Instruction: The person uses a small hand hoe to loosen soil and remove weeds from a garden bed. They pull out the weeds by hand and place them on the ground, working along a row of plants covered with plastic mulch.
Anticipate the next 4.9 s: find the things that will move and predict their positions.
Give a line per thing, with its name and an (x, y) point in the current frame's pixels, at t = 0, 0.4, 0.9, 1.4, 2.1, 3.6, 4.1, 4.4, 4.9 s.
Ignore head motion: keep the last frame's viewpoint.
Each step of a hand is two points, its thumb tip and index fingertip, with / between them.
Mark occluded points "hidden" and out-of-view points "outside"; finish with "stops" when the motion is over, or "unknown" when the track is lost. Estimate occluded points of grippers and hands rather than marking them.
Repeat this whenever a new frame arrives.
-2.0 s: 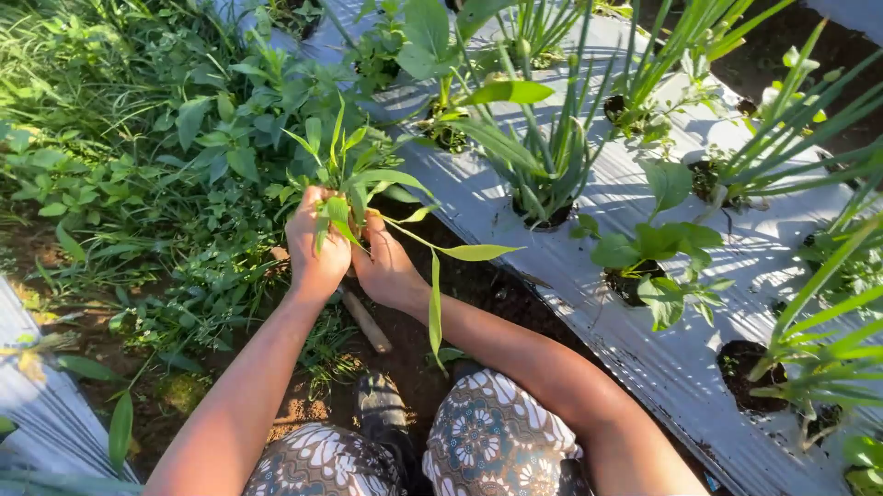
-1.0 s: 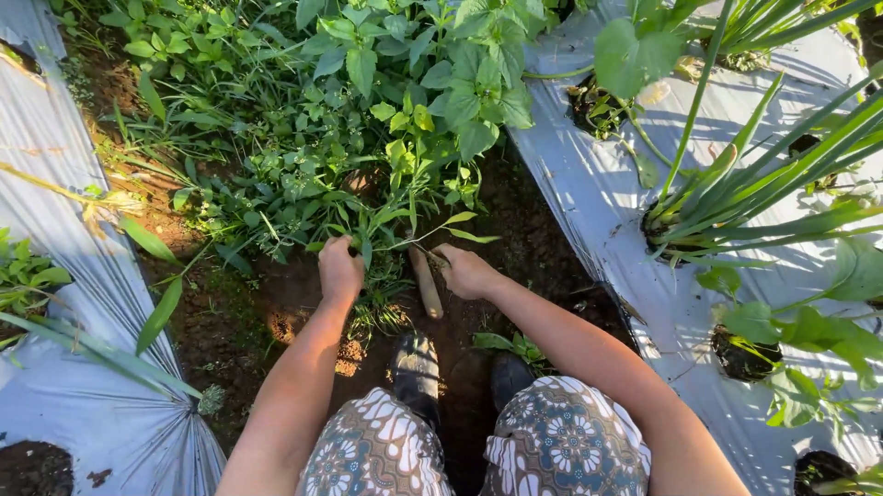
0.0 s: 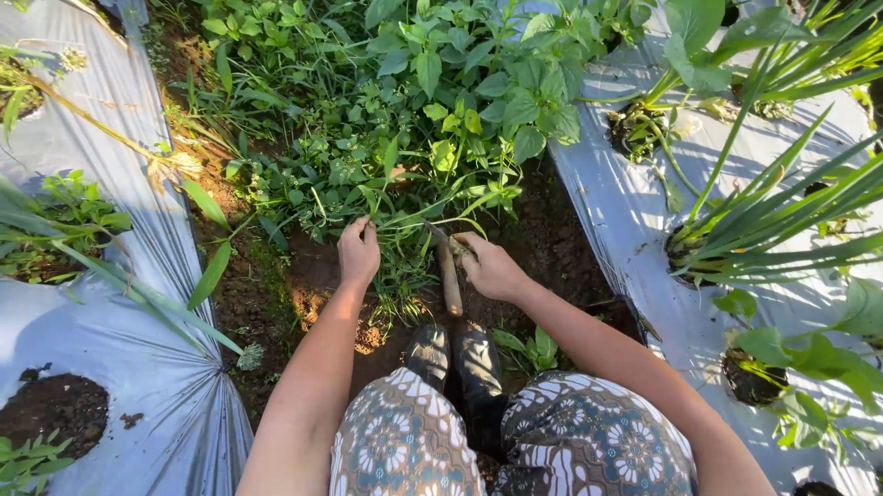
small knife with a wooden handle: (454, 247) (436, 236) (428, 230) (410, 215) (429, 218) (417, 239) (434, 231) (430, 237) (423, 240)
bunch of long-leaved grassy weeds: (389, 226) (394, 226) (393, 235) (387, 227) (386, 229) (385, 245) (396, 245) (385, 243) (384, 248)
left hand: (369, 221)/(368, 216) (379, 223)/(382, 226) (385, 245)/(381, 239) (409, 226)/(389, 225) (404, 233)/(405, 226) (385, 241)/(389, 261) (399, 246)/(405, 255) (388, 235)/(385, 235) (377, 240)/(389, 241)
right hand: (466, 256)/(457, 238) (444, 249)/(432, 229) (432, 242)/(426, 223) (402, 236)/(403, 232) (432, 218)/(425, 230) (423, 250)/(425, 234) (435, 241)/(438, 232) (436, 245)/(439, 232) (432, 253)/(433, 233)

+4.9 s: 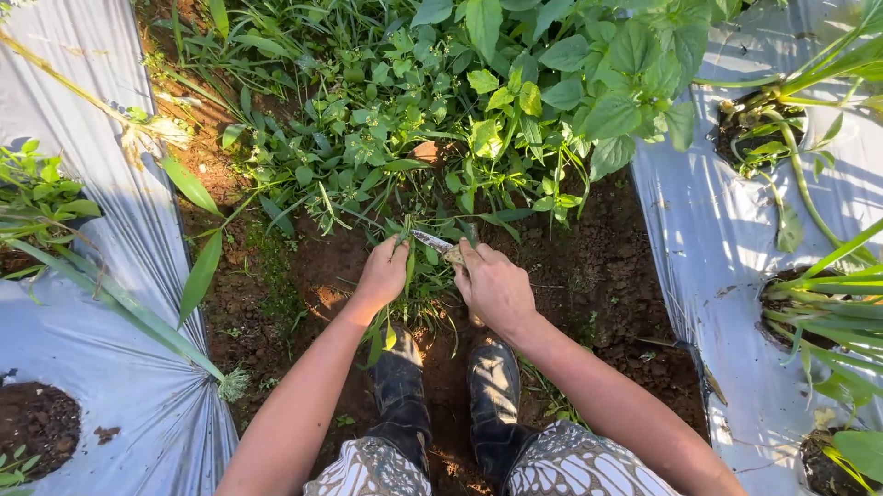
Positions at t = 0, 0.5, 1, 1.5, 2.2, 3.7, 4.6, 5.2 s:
small knife with a wooden handle: (450, 252) (451, 250) (446, 247) (469, 227) (413, 281) (462, 226) (459, 226) (453, 236)
left hand: (396, 241)/(410, 240) (401, 243)/(416, 251) (413, 254)/(424, 263) (415, 251)/(418, 273) (386, 195)/(398, 200) (419, 240)/(410, 259) (428, 227)/(430, 237) (411, 218)/(401, 214)
right hand: (459, 271)/(462, 243) (459, 265)/(463, 239) (455, 264)/(459, 237) (470, 237)/(474, 226) (429, 282)/(408, 294) (467, 239)/(466, 227) (469, 242)/(468, 221) (460, 256)/(459, 227)

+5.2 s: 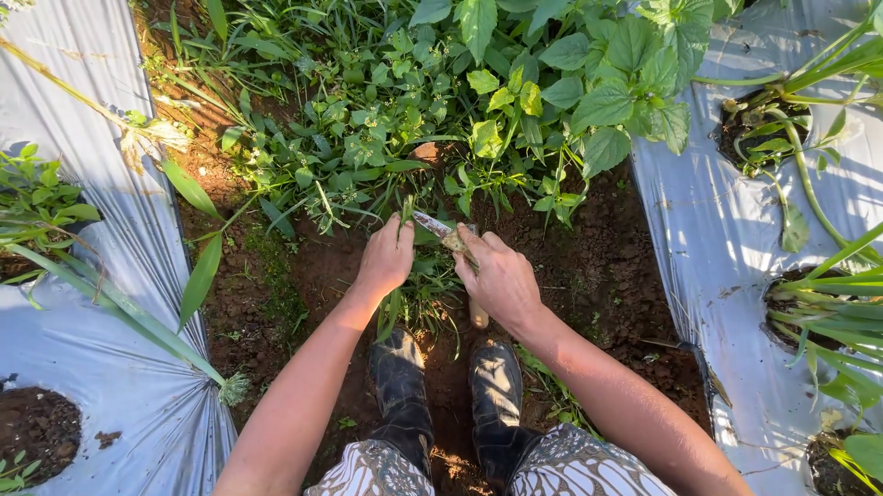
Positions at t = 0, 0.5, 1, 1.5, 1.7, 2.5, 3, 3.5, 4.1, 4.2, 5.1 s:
small knife with a wooden handle: (450, 238) (450, 237) (449, 235) (472, 221) (461, 225) (452, 245) (457, 236) (463, 243) (465, 244) (458, 245) hidden
bunch of long-leaved grassy weeds: (403, 237) (411, 240) (411, 256) (415, 251) (402, 256) (396, 237) (419, 231) (448, 257) (420, 270) stops
left hand: (408, 220)/(399, 217) (419, 237)/(416, 250) (433, 252)/(433, 258) (426, 247)/(432, 254) (399, 230)/(421, 229) (358, 210)/(374, 214) (412, 221)/(429, 233) (442, 274)/(448, 275) (389, 273)/(378, 258) (389, 273)/(377, 255) (389, 280)/(383, 257)
right hand: (458, 258)/(456, 229) (458, 253)/(456, 228) (456, 252)/(457, 231) (483, 236)/(483, 217) (473, 243)/(473, 225) (420, 279)/(455, 242) (443, 264)/(464, 247) (451, 271)/(454, 260) (459, 261)/(463, 255) (455, 266)/(459, 246) (449, 311)/(440, 277)

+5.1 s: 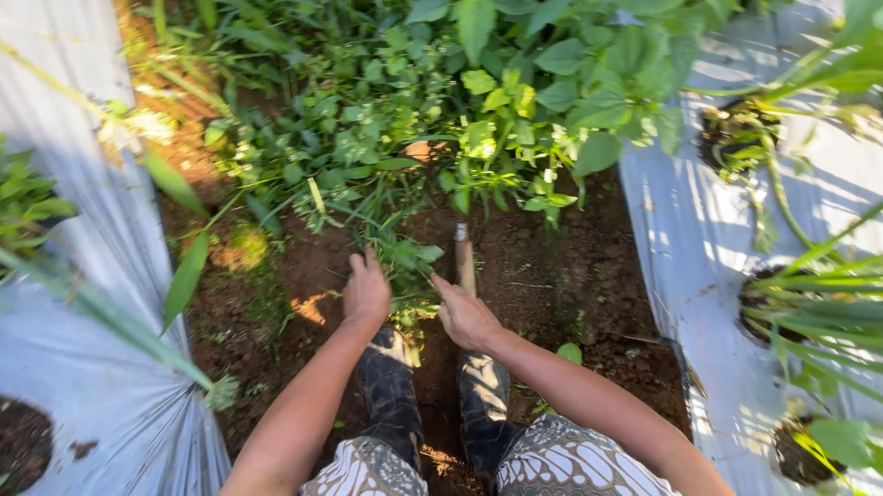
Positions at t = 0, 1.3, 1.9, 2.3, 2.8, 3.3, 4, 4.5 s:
small knife with a wooden handle: hidden (581, 220) (654, 197) (686, 184) (708, 153) (711, 150) (710, 152) (704, 152)
left hand: (379, 277)/(372, 254) (548, 240)/(536, 225) (641, 238)/(629, 228) (680, 219)/(666, 212) (704, 190)/(686, 177) (704, 183)/(691, 180) (702, 183)/(693, 181) (696, 185)/(687, 183)
right hand: (441, 308)/(431, 274) (581, 248)/(572, 230) (666, 221)/(653, 209) (724, 212)/(736, 195) (737, 185)/(757, 172) (725, 172)/(736, 171) (734, 171)/(735, 173) (733, 171)/(735, 171)

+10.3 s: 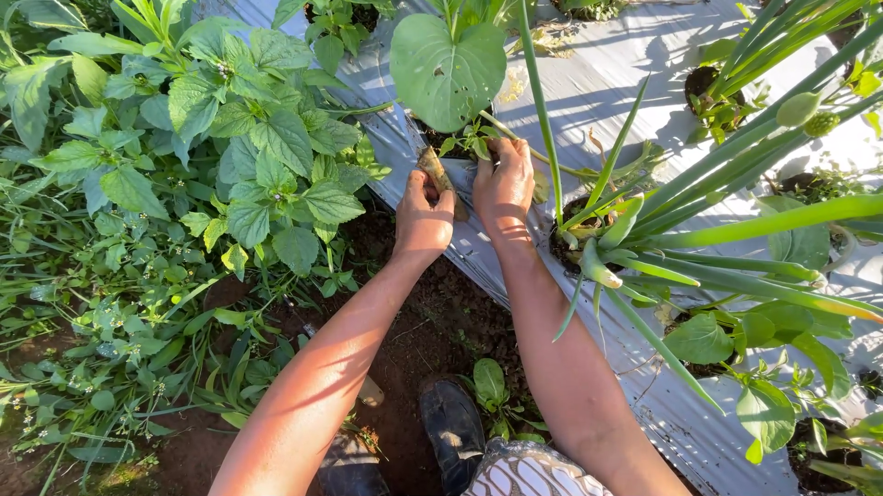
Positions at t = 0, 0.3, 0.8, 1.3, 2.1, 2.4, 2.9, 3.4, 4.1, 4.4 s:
small knife with a wooden handle: (430, 163) (430, 163) (429, 163) (431, 181) (318, 282) (275, 304) (217, 334) (206, 342) (220, 317) (251, 285)
small leafy weed sprig: (475, 141) (477, 141) (484, 143) (495, 169) (375, 285) (326, 325) (283, 369) (261, 378) hidden hidden
left hand: (442, 192)/(435, 193) (445, 191)/(435, 192) (444, 191)/(437, 191) (446, 210)/(437, 205) (332, 307)/(320, 291) (294, 333)/(280, 319) (242, 362)/(233, 352) (225, 372)/(217, 358) (253, 339)/(242, 324) (273, 319)/(268, 293)
right hand: (487, 153)/(486, 148) (490, 153)/(489, 148) (498, 145)/(498, 149) (501, 181)/(503, 180) (373, 298)/(371, 295) (333, 332)/(330, 333) (290, 374)/(287, 370) (269, 386)/(264, 380) (261, 357)/(246, 338) (266, 337)/(263, 326)

